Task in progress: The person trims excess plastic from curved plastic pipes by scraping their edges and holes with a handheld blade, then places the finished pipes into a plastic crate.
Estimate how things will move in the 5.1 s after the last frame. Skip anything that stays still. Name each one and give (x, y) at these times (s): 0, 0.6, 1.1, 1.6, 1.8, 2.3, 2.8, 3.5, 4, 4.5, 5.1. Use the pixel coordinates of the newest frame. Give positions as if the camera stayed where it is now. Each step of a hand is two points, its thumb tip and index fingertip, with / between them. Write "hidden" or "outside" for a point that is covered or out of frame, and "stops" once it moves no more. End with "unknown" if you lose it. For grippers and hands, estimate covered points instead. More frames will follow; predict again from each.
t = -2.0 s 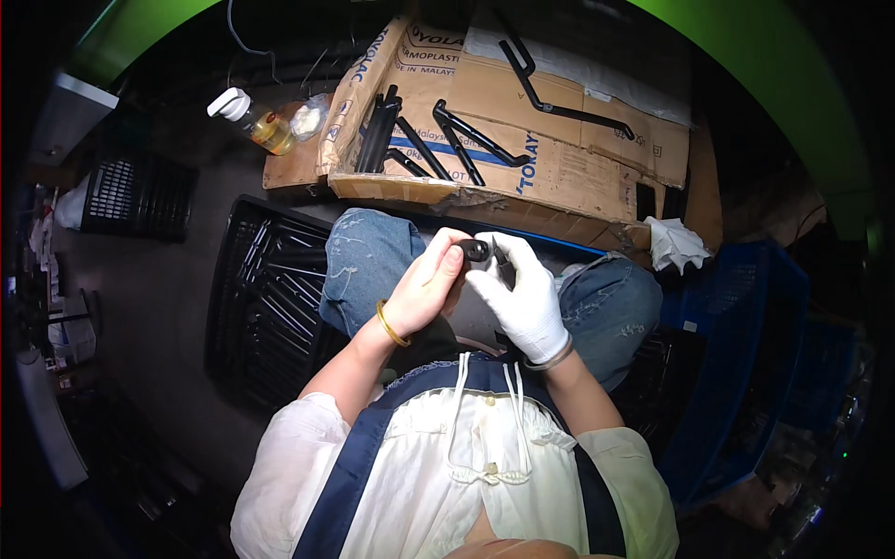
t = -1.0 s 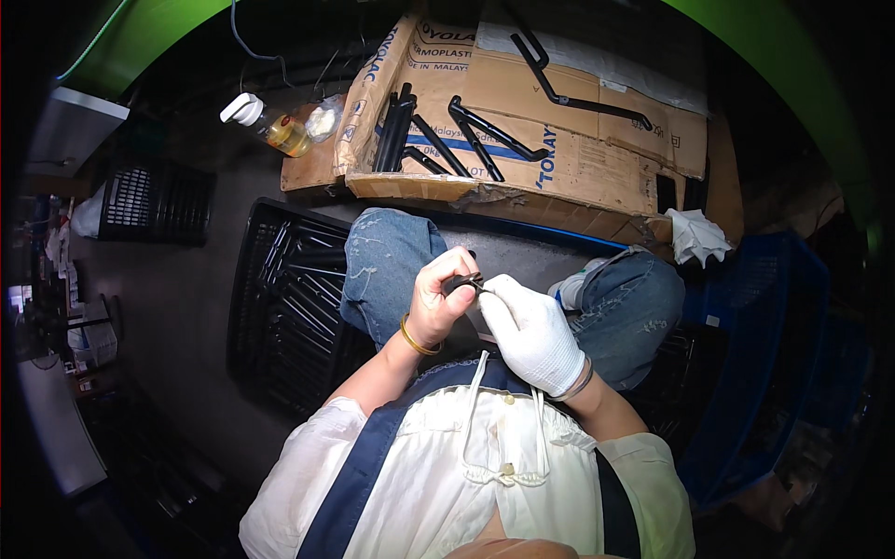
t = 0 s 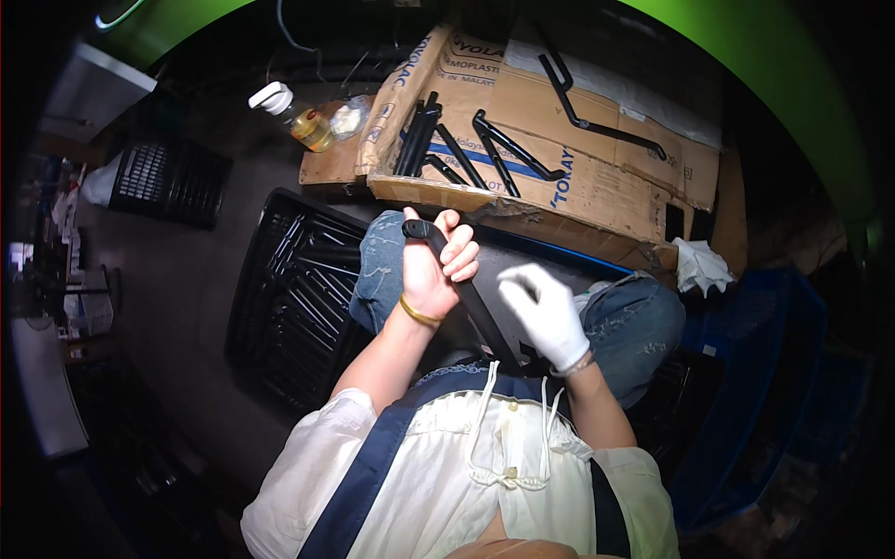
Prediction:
small trimming blade: (529, 289) (514, 328) hidden hidden hidden (531, 321) (533, 328) hidden hidden hidden hidden
curved black plastic pipe: (463, 286) (480, 244) (482, 256) (507, 264) (509, 264) (505, 252) (505, 248) (540, 260) (607, 458) hidden hidden
curved black plastic pipe: (517, 150) (517, 150) (517, 150) (517, 150) (517, 150) (517, 150) (517, 150) (517, 150) (517, 150) (517, 150) (495, 168)
left hand: (409, 205)/(448, 226) (455, 216)/(493, 227) (457, 208)/(489, 221) (485, 232)/(523, 249) (493, 224)/(520, 234) (507, 221)/(502, 229) (506, 224)/(504, 231) (524, 238)/(553, 252) (540, 262)/(555, 267) (503, 152)/(502, 146) (501, 167)/(505, 157)
right hand: (504, 286)/(507, 282) (488, 327)/(504, 333) (512, 323)/(506, 328) (516, 308)/(514, 321) (519, 312)/(511, 323) (515, 326)/(500, 329) (505, 332)/(507, 335) (512, 342)/(514, 341) (608, 462)/(599, 468) (669, 431)/(674, 424) (655, 347)/(656, 337)

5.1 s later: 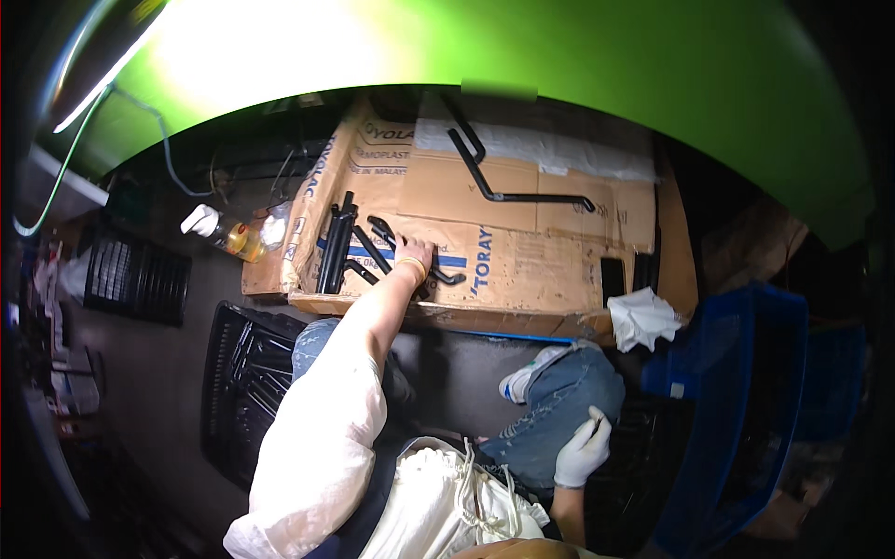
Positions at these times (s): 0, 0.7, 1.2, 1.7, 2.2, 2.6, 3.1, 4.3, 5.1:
curved black plastic pipe: (417, 259) (395, 247) (420, 180) (418, 168) (416, 159) (430, 179) (399, 230) (352, 236) (358, 239)
curved black plastic pipe: hidden hidden hidden hidden (358, 169) (374, 210) (374, 210) hidden hidden
curved black plastic pipe: (470, 164) (470, 164) (470, 164) (470, 164) (470, 164) (470, 164) (470, 164) (460, 153) (519, 169)
left hand: (422, 256)/(427, 244) (390, 221)/(396, 231) (373, 275)/(371, 252) (371, 316)/(373, 290) (375, 319)/(378, 293) (389, 309)/(390, 293) (414, 291)/(412, 272) (368, 251)/(380, 250) (375, 250)/(383, 253)
right hand: (592, 418)/(593, 407) (497, 354)/(507, 329) (417, 199)/(426, 202) (409, 96)/(412, 103) (434, 145)/(437, 151) (448, 200)/(451, 203) (423, 287)/(433, 281) (447, 174)/(464, 167) (523, 209)/(526, 227)

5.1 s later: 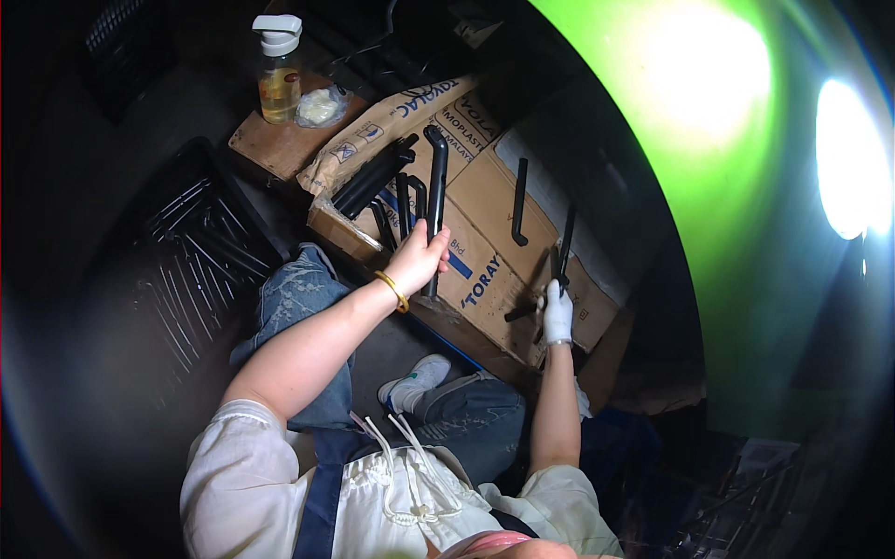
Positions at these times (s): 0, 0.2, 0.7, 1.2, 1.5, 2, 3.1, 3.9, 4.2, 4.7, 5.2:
small trimming blade: hidden hidden hidden hidden hidden hidden (496, 287) (495, 348) (495, 377) (482, 375) (468, 382)
curved black plastic pipe: (435, 207) (426, 204) (425, 212) (423, 205) (419, 201) (408, 193) (442, 202) (494, 356) (483, 369) (469, 367) (465, 359)
curved black plastic pipe: (566, 245) (568, 247) (568, 247) (554, 242) (557, 240) (478, 252) hidden hidden hidden hidden hidden
curved black plastic pipe: (519, 200) (519, 200) (519, 200) (519, 200) (519, 200) (468, 243) hidden hidden hidden hidden hidden
curved black plastic pipe: (527, 312) (527, 312) (541, 309) (530, 293) (530, 293) (530, 293) hidden hidden hidden hidden hidden
left hand: (445, 230)/(444, 235) (436, 226)/(433, 232) (438, 234)/(435, 238) (439, 229)/(444, 230) (429, 230)/(439, 228) (423, 210)/(433, 210) (426, 227)/(430, 233) (445, 419)/(456, 383) (433, 399)/(449, 403) (424, 419)/(433, 391) (416, 384)/(433, 369)
right hand: (554, 277)/(542, 289) (533, 242)/(522, 252) (576, 299)/(565, 306) (557, 278)/(567, 273) (536, 260)/(563, 253) (455, 268)/(461, 272) (483, 284)/(480, 278) (495, 344)/(480, 341) (478, 372)/(466, 367) (462, 373)/(454, 367) (458, 387)/(454, 377)

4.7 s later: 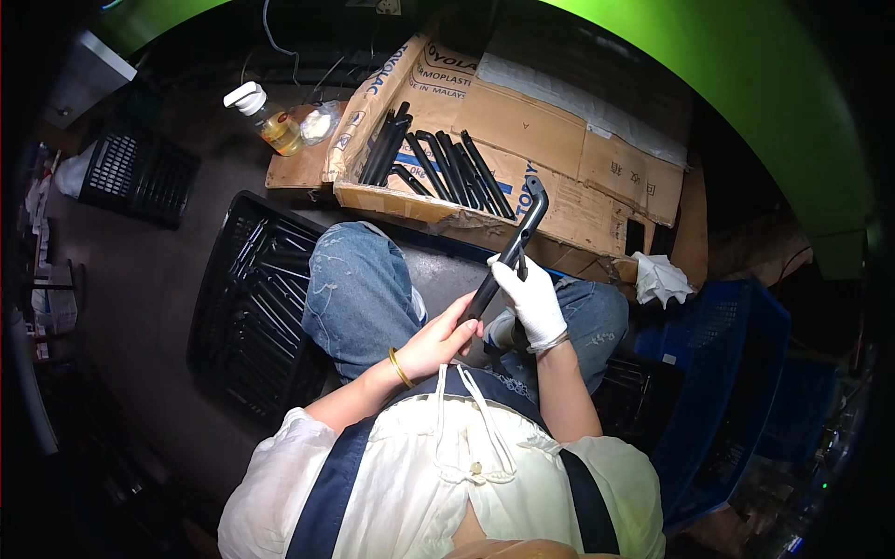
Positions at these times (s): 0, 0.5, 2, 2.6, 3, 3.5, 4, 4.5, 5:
small trimming blade: (522, 263) (510, 274) (463, 320) (465, 317) (468, 319) (502, 293) (510, 267) (494, 285) (476, 305)
curved black plastic pipe: (505, 259) (491, 249) (508, 278) (510, 274) (514, 279) (492, 255) (499, 252) (477, 242) (484, 242)
left hand: (476, 324)/(484, 297) (444, 285)/(470, 272) (439, 281)/(478, 292) (440, 279)/(479, 288) (446, 280)/(483, 292) (460, 290)/(478, 277) (467, 306)/(483, 297) (460, 288)/(470, 271) (465, 300)/(470, 280)
right hand: (496, 265)/(492, 264) (497, 280)/(496, 275) (472, 327)/(479, 330) (474, 324)/(479, 327) (477, 326)/(485, 327) (482, 299)/(484, 294) (490, 271)/(477, 267) (499, 291)/(493, 292) (481, 314)/(483, 315)

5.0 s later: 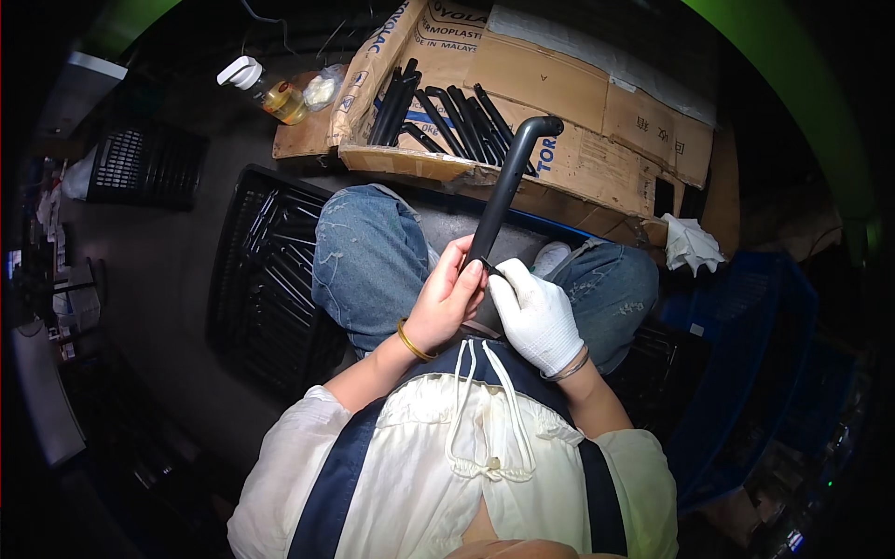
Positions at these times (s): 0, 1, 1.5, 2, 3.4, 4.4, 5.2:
small trimming blade: (492, 270) (485, 266) (566, 224) hidden (515, 239) (465, 274) (480, 246)
curved black plastic pipe: (499, 200) (492, 199) (493, 217) (452, 283) (477, 236) (444, 266) (458, 270)
left hand: (480, 265)/(486, 242) (478, 263)/(475, 246) (462, 260)/(480, 267) (470, 269)/(479, 257) (472, 228)/(481, 218) (455, 272)/(454, 265) (433, 240)/(461, 254)
right hand: (497, 280)/(500, 281) (488, 278)/(496, 281) (549, 227)/(558, 212) (496, 250)/(487, 257) (479, 246)/(488, 217) (463, 299)/(464, 283) (458, 259)/(451, 246)

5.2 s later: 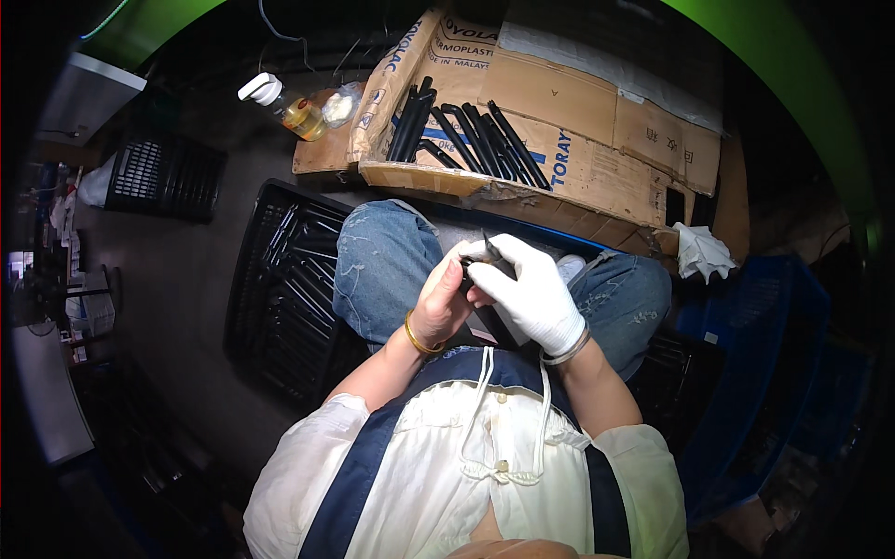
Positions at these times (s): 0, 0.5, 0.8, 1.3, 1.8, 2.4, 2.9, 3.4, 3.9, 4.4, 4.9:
small trimming blade: (496, 256) (496, 315) (498, 326) hidden hidden hidden hidden hidden hidden (620, 220) (611, 195)
curved black plastic pipe: (475, 279) (451, 281) (462, 281) (662, 275) (278, 231) hidden hidden hidden hidden hidden hidden
curved black plastic pipe: hidden hidden hidden hidden hidden (452, 137) (478, 134) (468, 95) (448, 185) (539, 299) (537, 233)
left hand: (452, 251)/(479, 265) (407, 202)/(430, 232) (416, 201)/(444, 226) (506, 238)/(515, 217) (255, 213)/(266, 209) (363, 117)/(361, 109) (502, 163)/(499, 151) (486, 107)/(476, 96) (455, 183)/(421, 153) (470, 294)/(509, 287) (518, 297)/(531, 272)
right hand: (476, 268)/(469, 257) (474, 322)/(484, 311) (472, 337)/(485, 330) (638, 283)/(631, 290) (537, 262)/(532, 270) (666, 280)/(660, 281) (675, 280)/(663, 285) unknown

